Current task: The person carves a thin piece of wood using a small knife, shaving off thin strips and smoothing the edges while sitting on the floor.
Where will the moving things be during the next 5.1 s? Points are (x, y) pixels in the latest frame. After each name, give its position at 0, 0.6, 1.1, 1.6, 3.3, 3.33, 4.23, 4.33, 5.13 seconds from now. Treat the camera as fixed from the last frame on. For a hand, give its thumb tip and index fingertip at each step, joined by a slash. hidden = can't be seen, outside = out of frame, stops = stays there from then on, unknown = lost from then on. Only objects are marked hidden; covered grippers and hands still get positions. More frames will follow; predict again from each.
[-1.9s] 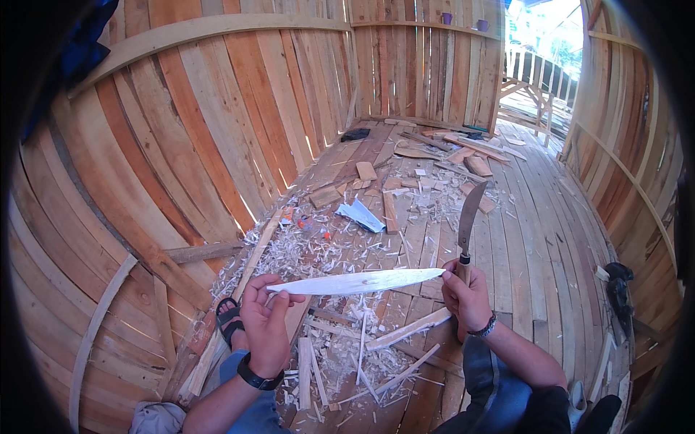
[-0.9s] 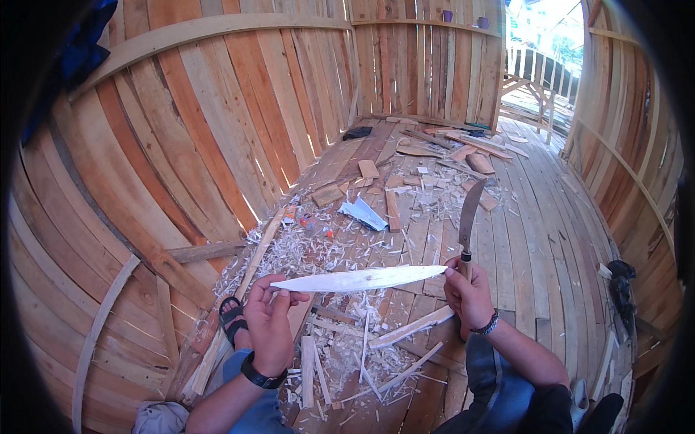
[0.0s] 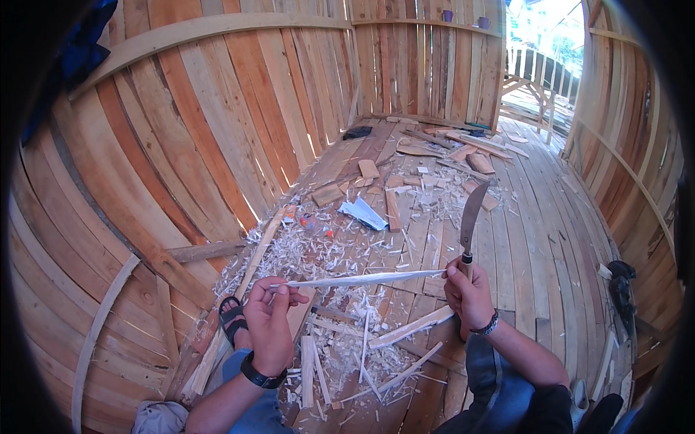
left hand: (284, 286)/(286, 282) (281, 287)/(286, 280) (280, 286)/(285, 282) (281, 287)/(285, 284) (273, 285)/(276, 281) stops

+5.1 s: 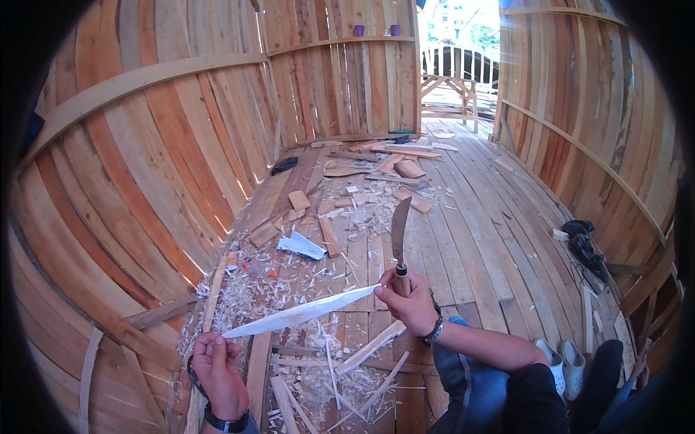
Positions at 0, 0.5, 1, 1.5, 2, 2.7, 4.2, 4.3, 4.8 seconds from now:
thin tapered pale wood piece: (302, 314) (302, 313) (302, 314) (303, 315) (302, 315) (304, 314) (334, 331) (335, 332) (337, 350)
curved knife with wooden handle: (399, 253) (397, 252) (396, 253) (395, 252) (395, 252) hidden (401, 249) (400, 250) (377, 267)
left hand: (216, 339)/(215, 336) (221, 339)/(218, 336) (223, 340)/(218, 338) (223, 340)/(217, 337) (220, 339)/(218, 335) (225, 340)/(222, 335) (294, 371)/(294, 358) (297, 375)/(297, 360) (319, 388)/(325, 373)

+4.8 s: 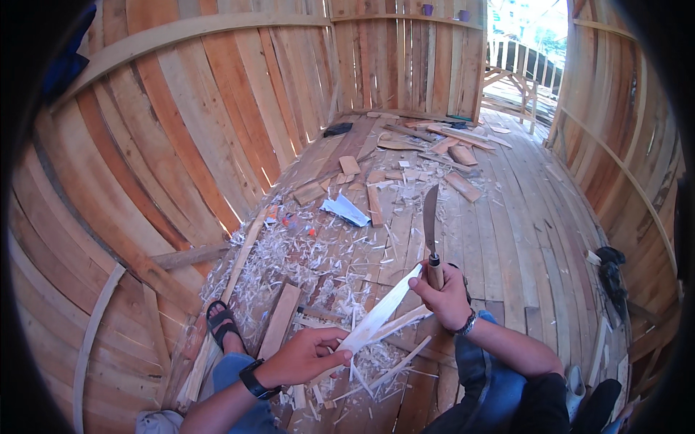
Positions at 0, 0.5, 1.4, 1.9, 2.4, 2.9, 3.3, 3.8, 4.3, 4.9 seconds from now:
thin tapered pale wood piece: (375, 319) (333, 310) (334, 311) (336, 312) (334, 314) (340, 317) (341, 320) (344, 319) stops
curved knife with wooden handle: (431, 243) (390, 272) (382, 282) (388, 274) (375, 289) (362, 299) (364, 300) (368, 297) (373, 292) (386, 274)
left hand: (349, 356)/(357, 341) (334, 331)/(339, 322) (334, 334)/(340, 319) (335, 336)/(341, 320) (333, 334)/(332, 319) (345, 338)/(341, 320) (348, 338)/(350, 322) (349, 342)/(348, 326) stops
right hand: (410, 282)/(416, 273) (405, 297)/(408, 281) (406, 305)/(407, 286) (408, 301)/(411, 280) (400, 309)/(402, 290) (387, 319)/(396, 303) (391, 314)/(401, 299) (394, 313)/(406, 299) (398, 304)/(412, 294) (402, 294)/(412, 283)

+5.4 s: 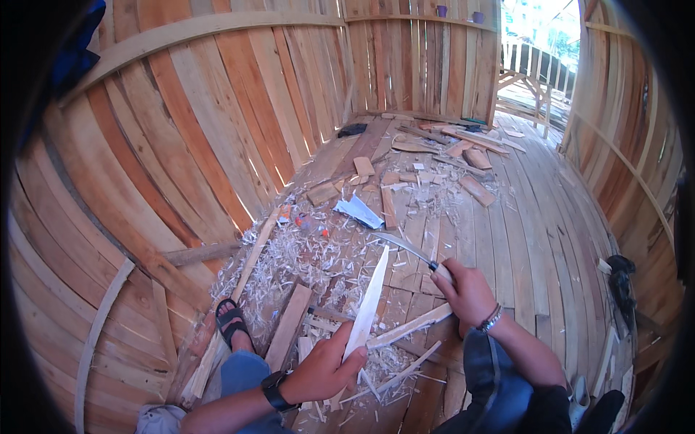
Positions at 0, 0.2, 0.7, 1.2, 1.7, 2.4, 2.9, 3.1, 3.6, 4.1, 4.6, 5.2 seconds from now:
thin tapered pale wood piece: (362, 324) (354, 323) (347, 315) (347, 317) (347, 321) (350, 326) (345, 325) (345, 325) (343, 326) (349, 328) (352, 321) (350, 321)
curved knife with wooden handle: (419, 255) (417, 264) (406, 268) (398, 279) (398, 284) (400, 283) (403, 276) (399, 283) (403, 272) (407, 267) (399, 282) (405, 272)
left hand: (362, 350)/(365, 338) (354, 336)/(365, 330) (344, 324)/(349, 345) (342, 324)/(343, 351) (342, 326)/(343, 352) (341, 324)/(339, 355) (336, 319)/(336, 356) (334, 319)/(337, 358) (333, 318)/(336, 357) (339, 320)/(342, 360) (347, 326)/(346, 352) (352, 335)/(351, 349)
right hand: (433, 283)/(443, 279) (430, 292)/(437, 283) (421, 299)/(430, 285) (418, 304)/(427, 289) (422, 302)/(432, 288) (422, 303)/(431, 289) (420, 303)/(430, 290) (420, 305)/(430, 291) (421, 303)/(430, 291) (421, 297)/(433, 286) (419, 307)/(427, 294) (421, 303)/(428, 290)

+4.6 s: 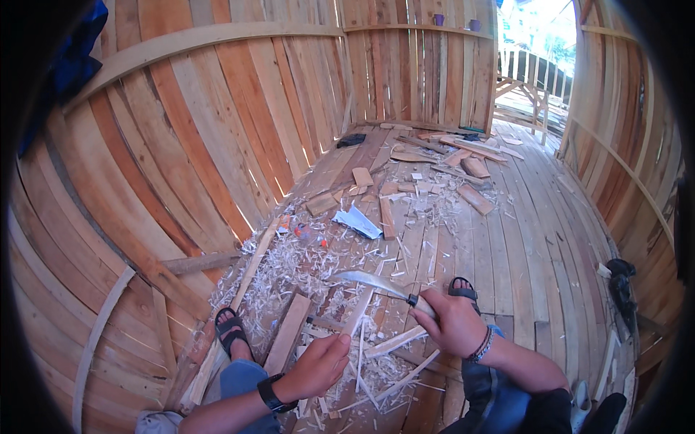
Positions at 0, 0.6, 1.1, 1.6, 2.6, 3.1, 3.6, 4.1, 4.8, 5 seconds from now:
curved knife with wooden handle: (395, 292) (401, 282) (403, 279) (401, 284) (391, 300) (396, 288) (398, 286) (400, 284) (398, 297) (397, 298)
left hand: (343, 335)/(342, 361) (348, 344)/(348, 358) (348, 344)/(344, 362) (350, 352)/(345, 363) (348, 360)/(343, 368) (348, 361)/(341, 369) (347, 358)/(340, 368) (347, 359)/(340, 369) (352, 356)/(348, 361) (354, 353)/(345, 352)

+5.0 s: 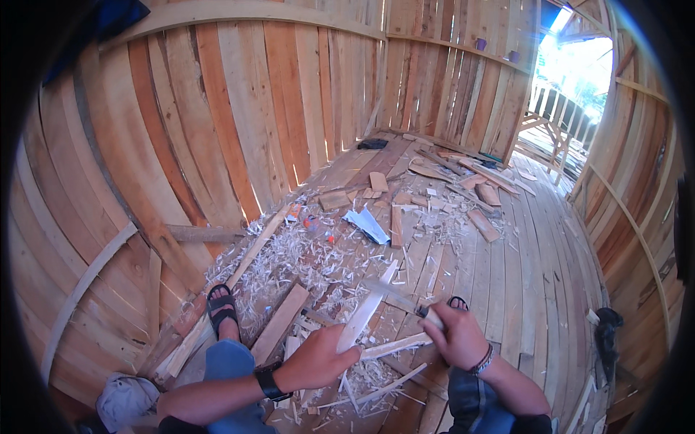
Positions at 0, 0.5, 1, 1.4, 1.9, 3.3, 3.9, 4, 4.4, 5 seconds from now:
thin tapered pale wood piece: (353, 328) (360, 325) (366, 327) stops
curved knife with wooden handle: (408, 304) (420, 291) (423, 292) (426, 286) (427, 286) (429, 298) (434, 286) (430, 299) (433, 291) (422, 308)
right hand: (423, 327)/(431, 318) (429, 322)/(437, 310) (431, 323)/(438, 309) (434, 317)/(443, 305) (433, 321)/(441, 307) (437, 325)/(442, 311) (440, 317)/(445, 306) (438, 322)/(443, 309) stops

